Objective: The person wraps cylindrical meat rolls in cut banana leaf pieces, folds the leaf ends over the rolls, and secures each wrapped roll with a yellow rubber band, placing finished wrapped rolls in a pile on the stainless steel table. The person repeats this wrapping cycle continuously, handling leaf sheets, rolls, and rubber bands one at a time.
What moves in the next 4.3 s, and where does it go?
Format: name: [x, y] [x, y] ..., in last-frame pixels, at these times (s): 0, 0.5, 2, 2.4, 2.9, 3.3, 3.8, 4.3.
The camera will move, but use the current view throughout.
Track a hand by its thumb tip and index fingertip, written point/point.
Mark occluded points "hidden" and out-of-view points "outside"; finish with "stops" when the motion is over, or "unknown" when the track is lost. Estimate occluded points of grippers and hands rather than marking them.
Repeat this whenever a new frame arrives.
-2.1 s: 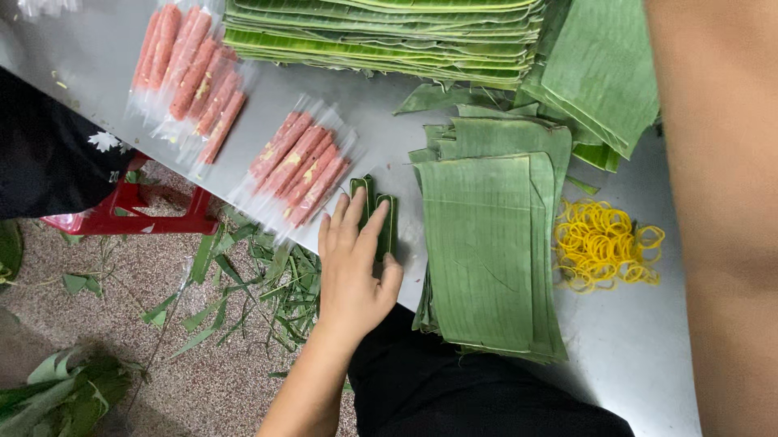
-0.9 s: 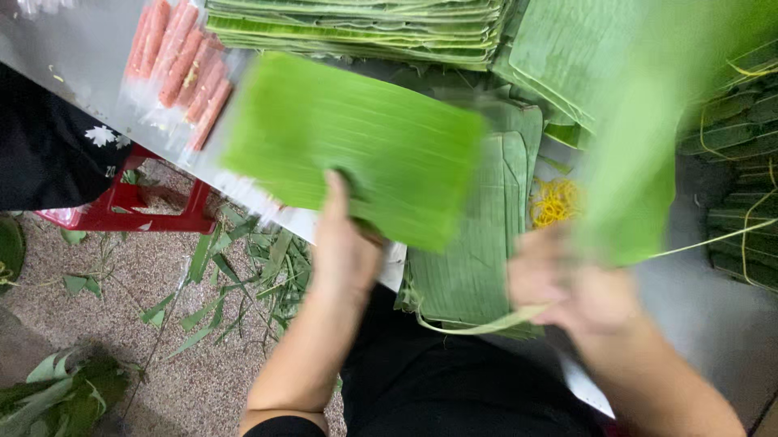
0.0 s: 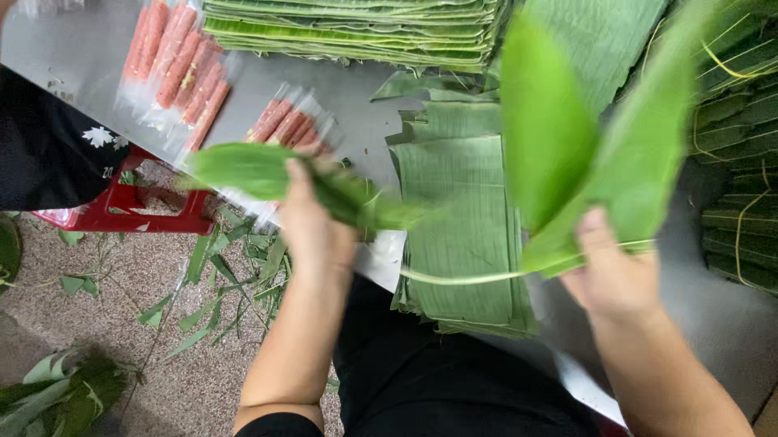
bright green banana leaf: [304, 185] [420, 153] [359, 183] [359, 184] [316, 168] [308, 175] [299, 185] [334, 182]
left hand: [298, 169]/[326, 163] [427, 208]/[426, 184] [363, 179]/[370, 161] [327, 175]/[351, 151] [316, 168]/[322, 140] [310, 171]/[320, 142] [304, 176]/[316, 146] [348, 184]/[356, 148]
right hand: [585, 212]/[580, 192] [498, 232]/[483, 209] [656, 246]/[629, 219] [483, 237]/[481, 244] [643, 227]/[644, 219] [452, 277]/[463, 213] [564, 152]/[553, 147] [438, 209]/[430, 174]

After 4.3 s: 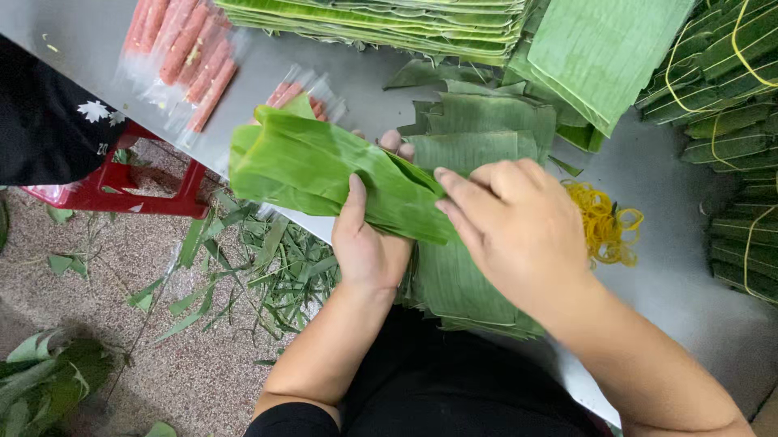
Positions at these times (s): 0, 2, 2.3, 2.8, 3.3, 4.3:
bright green banana leaf: [340, 172] [389, 164] [337, 145] [305, 176] [367, 187] [475, 300]
left hand: [354, 175]/[363, 137] [313, 145]/[377, 120] [314, 153]/[344, 121] [278, 197]/[315, 141] [377, 206]/[396, 143] [480, 306]/[468, 294]
right hand: [446, 205]/[441, 169] [507, 64]/[493, 57] [450, 183]/[437, 156] [481, 35]/[470, 46] [443, 33]/[469, 18] [476, 261]/[514, 267]

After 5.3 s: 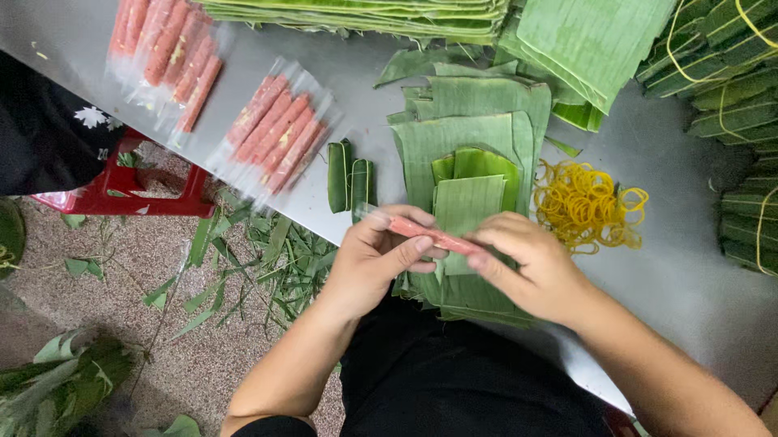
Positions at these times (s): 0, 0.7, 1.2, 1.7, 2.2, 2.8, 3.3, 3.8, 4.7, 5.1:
bright green banana leaf: [472, 200] [474, 196] [474, 189] [464, 196] [468, 215] [472, 206] hidden hidden hidden hidden
pink meat roll in plastic: [432, 235] [467, 233] [450, 224] [434, 215] hidden hidden hidden hidden hidden hidden
dull green banana leaf sheet: [456, 140] [456, 140] [456, 140] [456, 140] [468, 185] [462, 183] [462, 167] [456, 153] [470, 243] [469, 246]
left hand: [420, 235]/[427, 217] [447, 278]/[447, 243] [455, 245]/[458, 220] [457, 302]/[463, 286] [455, 281]/[463, 256] [451, 231]/[450, 209] [450, 212]/[451, 192] [446, 191]/[445, 140] [472, 266]/[465, 198] [466, 288]/[457, 206]
right hand: [474, 266]/[471, 236] [481, 279]/[478, 241] [484, 244]/[480, 218] [479, 236]/[465, 212] [489, 307]/[472, 243] [476, 264]/[471, 233] [472, 232]/[464, 204] [473, 188]/[465, 150] [471, 298]/[464, 237] [477, 293]/[472, 228]

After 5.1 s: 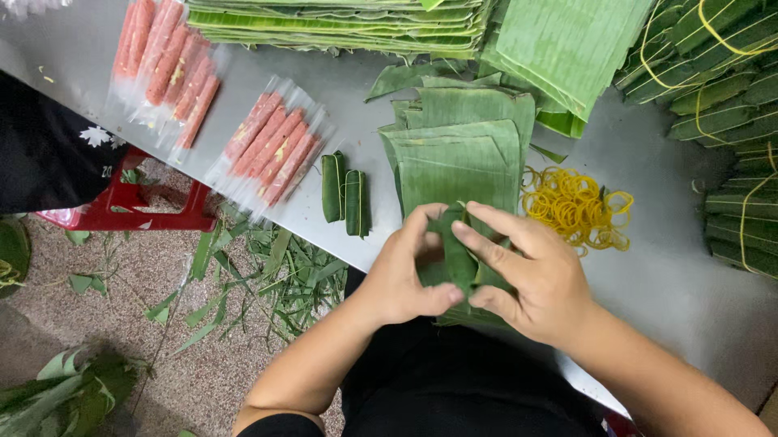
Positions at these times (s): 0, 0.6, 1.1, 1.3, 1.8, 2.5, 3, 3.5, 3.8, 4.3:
dull green banana leaf sheet: [459, 251] [448, 309] [485, 295] [488, 295] [474, 286] [458, 265] [413, 217] [463, 277] [481, 255] [377, 229]
yellow rubber band: hidden hidden hidden hidden hidden [478, 247] [450, 248] [508, 269] [504, 274] [380, 228]
left hand: [461, 293]/[451, 214] [454, 287]/[490, 266] [463, 338]/[482, 257] [467, 329]/[497, 256] [479, 335]/[455, 235] [463, 306]/[451, 224] [400, 247]/[435, 187] [487, 316]/[441, 229] [494, 309]/[469, 201] [402, 278]/[360, 189]
right hand: [471, 298]/[465, 234] [469, 296]/[466, 283] [499, 263]/[482, 248] [507, 266]/[495, 258] [529, 195]/[530, 184] [505, 268]/[496, 272] [470, 326]/[481, 306] [503, 295]/[468, 245] [495, 275]/[472, 233] [462, 127]/[461, 106]

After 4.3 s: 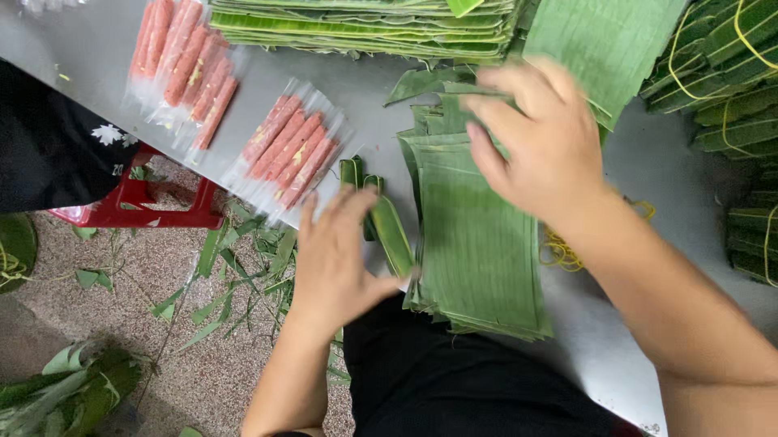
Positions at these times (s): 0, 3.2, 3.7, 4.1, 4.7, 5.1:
dull green banana leaf sheet: [391, 234] hidden [376, 207] stops
yellow rubber band: [394, 233] hidden [381, 206] stops
green banana leaf piece: hidden [333, 156] [510, 293] [485, 281] [449, 259] [476, 329]
left hand: [414, 283]/[375, 193] [394, 212]/[381, 181] [455, 221]/[494, 211] [482, 241]/[501, 233] [433, 221]/[448, 218] [475, 316]/[484, 299]
right hand: [479, 133]/[479, 112] [416, 86]/[431, 36] [525, 312]/[491, 276] [536, 236]/[558, 205] [664, 343]/[644, 260] [469, 284]/[497, 272]

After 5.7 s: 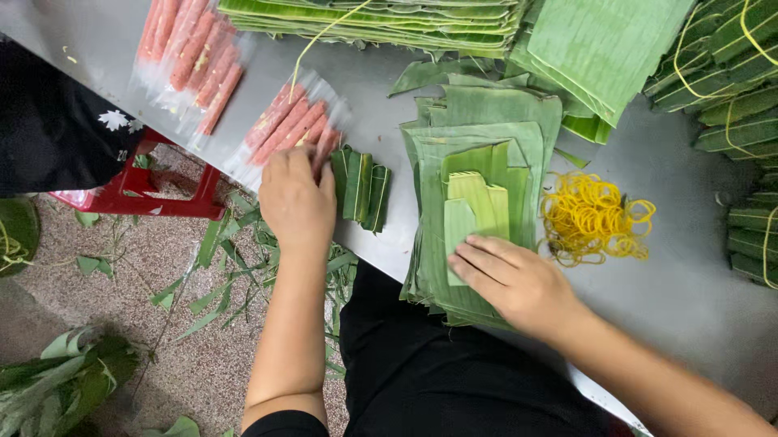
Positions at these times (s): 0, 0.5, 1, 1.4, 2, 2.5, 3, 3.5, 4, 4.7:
green banana leaf piece: [477, 212] [477, 210] [477, 210] [479, 207] [478, 191] [469, 228] [469, 204] [472, 200] hidden hidden
pink meat roll in plastic: [316, 143] [430, 248] [470, 251] [472, 244] hidden hidden hidden hidden hidden hidden
dull green banana leaf sheet: [472, 231] [472, 231] [472, 231] [472, 231] [472, 231] [472, 231] [486, 240] [484, 229] [476, 193] [481, 236]
left hand: [325, 163]/[309, 149] [430, 246]/[435, 224] [440, 252]/[425, 261] [458, 290]/[459, 247] [465, 234]/[459, 214] [457, 312]/[466, 296] [474, 246]/[472, 230] [466, 252]/[460, 233] [461, 224]/[459, 199] [480, 258]/[485, 209]
right hand: [482, 280]/[455, 255] [472, 287]/[464, 251] [504, 258]/[522, 261] [490, 291]/[493, 250] [490, 238]/[489, 216] [494, 275]/[482, 248] [503, 252]/[494, 238] [482, 254]/[484, 227] [480, 221]/[484, 192] [499, 229]/[467, 206]

